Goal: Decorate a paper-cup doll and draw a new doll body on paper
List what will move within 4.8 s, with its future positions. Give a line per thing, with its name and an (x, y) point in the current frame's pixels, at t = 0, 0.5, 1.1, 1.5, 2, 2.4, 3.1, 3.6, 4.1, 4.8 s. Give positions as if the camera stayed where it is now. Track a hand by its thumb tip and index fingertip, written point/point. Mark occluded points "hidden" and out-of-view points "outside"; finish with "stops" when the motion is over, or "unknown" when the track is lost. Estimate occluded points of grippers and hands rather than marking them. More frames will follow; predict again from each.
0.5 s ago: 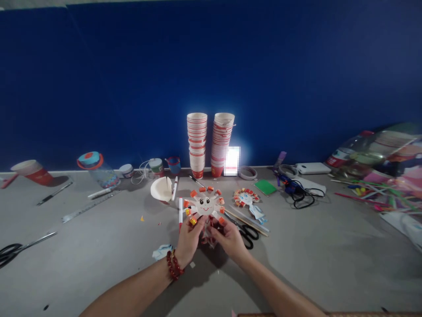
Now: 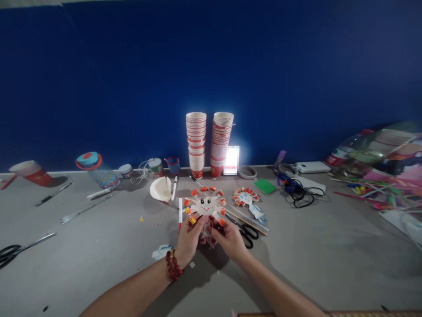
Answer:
paper-cup doll with red dress: (206, 207) (204, 207) (206, 208) (210, 212) (214, 217) (216, 219) (218, 221) (219, 223) (221, 226) (224, 230)
left hand: (207, 215)/(208, 212) (206, 214)/(206, 215) (207, 215)/(209, 212) (212, 219)/(212, 219) (217, 223)/(217, 222) (217, 226)/(218, 223) (216, 229)/(218, 228) (217, 231)/(219, 233) (220, 234)/(221, 237) (223, 238)/(220, 242)
right hand: (208, 228)/(206, 225) (208, 229)/(207, 227) (216, 222)/(211, 218) (236, 204)/(228, 207) (229, 207)/(227, 211) (226, 212)/(231, 213) (230, 205)/(226, 213) (228, 209)/(227, 210) (226, 208)/(225, 213) (222, 209)/(217, 208)

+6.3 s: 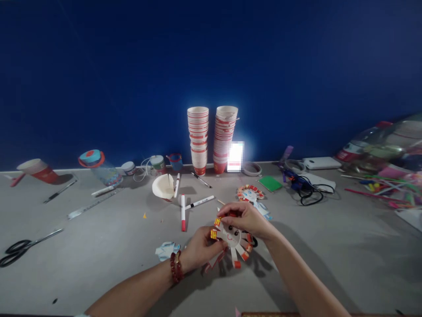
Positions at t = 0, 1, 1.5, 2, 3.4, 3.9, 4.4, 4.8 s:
paper-cup doll with red dress: (231, 237) (234, 244) (236, 250) (236, 251) (210, 208) (211, 208) (204, 204) (205, 204)
left hand: (230, 243)/(223, 246) (230, 247)/(223, 252) (233, 251)/(226, 254) (233, 249)/(228, 249) (212, 217)/(211, 214) (212, 217)/(213, 214) (205, 213)/(207, 214) (205, 213)/(207, 214)
right hand: (221, 220)/(218, 217) (221, 231)/(218, 229) (218, 237)/(210, 233) (218, 237)/(211, 233) (223, 211)/(225, 217) (221, 210)/(228, 217) (218, 215)/(219, 220) (217, 216)/(220, 219)

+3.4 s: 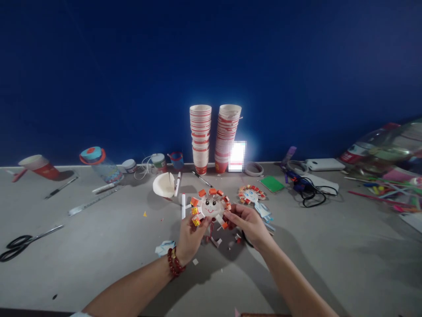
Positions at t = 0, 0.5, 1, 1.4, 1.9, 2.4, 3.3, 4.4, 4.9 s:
right hand: (224, 211)/(226, 217) (222, 210)/(229, 217) (219, 215)/(220, 219) stops

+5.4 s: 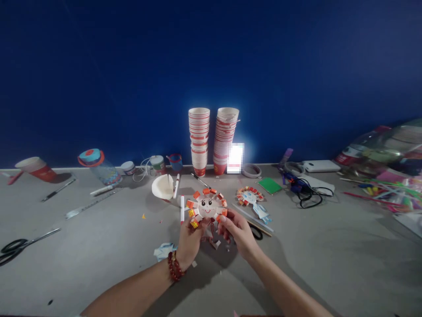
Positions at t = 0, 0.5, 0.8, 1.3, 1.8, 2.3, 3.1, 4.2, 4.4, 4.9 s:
paper-cup doll with red dress: (207, 209) (205, 206) (204, 203) (204, 203) (213, 210) (218, 213) (218, 215) (204, 203) (201, 202) (190, 215)
left hand: (210, 218)/(211, 216) (207, 214)/(208, 210) (206, 212)/(207, 211) (207, 214)/(207, 210) (214, 220)/(211, 213) (219, 225)/(215, 216) (215, 219)/(212, 214) (203, 206)/(201, 202) (204, 207)/(204, 205) (199, 211)/(196, 218)
right hand: (219, 214)/(217, 219) (208, 227)/(209, 220) (208, 228)/(214, 231) (208, 228)/(215, 231) (227, 209)/(224, 201) (224, 214)/(226, 201) (223, 214)/(226, 203) (213, 219)/(214, 221) (214, 223)/(209, 221) (213, 230)/(213, 240)

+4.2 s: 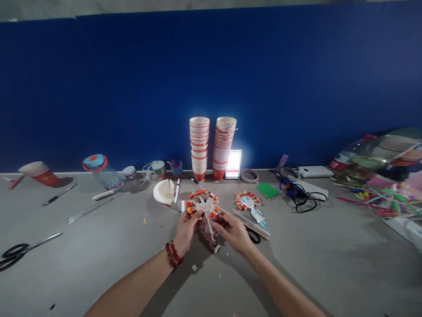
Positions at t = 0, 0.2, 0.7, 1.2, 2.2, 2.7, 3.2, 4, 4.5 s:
paper-cup doll with red dress: (204, 207) (201, 207) (191, 219) (203, 220) (209, 216) (201, 209) (195, 210) (202, 259) (204, 256)
white marker with red cap: (183, 211) (183, 211) (183, 211) (183, 211) (183, 211) (183, 211) (183, 211) (181, 218) (189, 222)
left hand: (203, 211)/(201, 207) (204, 211)/(204, 210) (199, 215)/(197, 221) (205, 224)/(210, 222) (209, 223)/(214, 222) (199, 213)/(199, 212) (197, 216)/(196, 215) (205, 261)/(203, 259) (204, 257)/(205, 254)
right hand: (212, 223)/(213, 225) (214, 227)/(209, 225) (212, 233)/(212, 243) (218, 231)/(215, 231) (215, 227)/(214, 230) (219, 223)/(217, 225) (221, 224)/(220, 228) (176, 225)/(177, 231) (185, 217)/(184, 223)

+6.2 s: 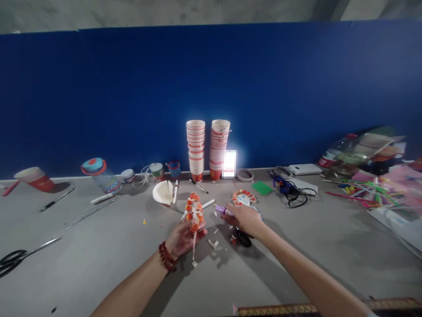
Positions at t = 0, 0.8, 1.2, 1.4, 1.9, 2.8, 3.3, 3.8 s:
paper-cup doll with red dress: (194, 216) (178, 221) (181, 222) (184, 219) (187, 216) (204, 211) (207, 215) (195, 198)
glue stick: (229, 212) (206, 234) (207, 230) (205, 230) (208, 226) (226, 209) (228, 208) (234, 204)
purple glue stick cap: (220, 210) (208, 219) stops
left hand: (194, 220)/(196, 217) (189, 219)/(188, 223) (193, 217)/(190, 222) (194, 217)/(194, 218) (193, 217)/(195, 217) (200, 216)/(195, 209) (202, 216)/(199, 209) (193, 198)/(188, 197)
right hand: (224, 215)/(227, 213) (201, 244)/(196, 230) (204, 240)/(200, 227) (200, 238)/(199, 227) (204, 236)/(201, 225) (215, 211)/(221, 208) (216, 211)/(223, 208) (228, 203)/(228, 203)

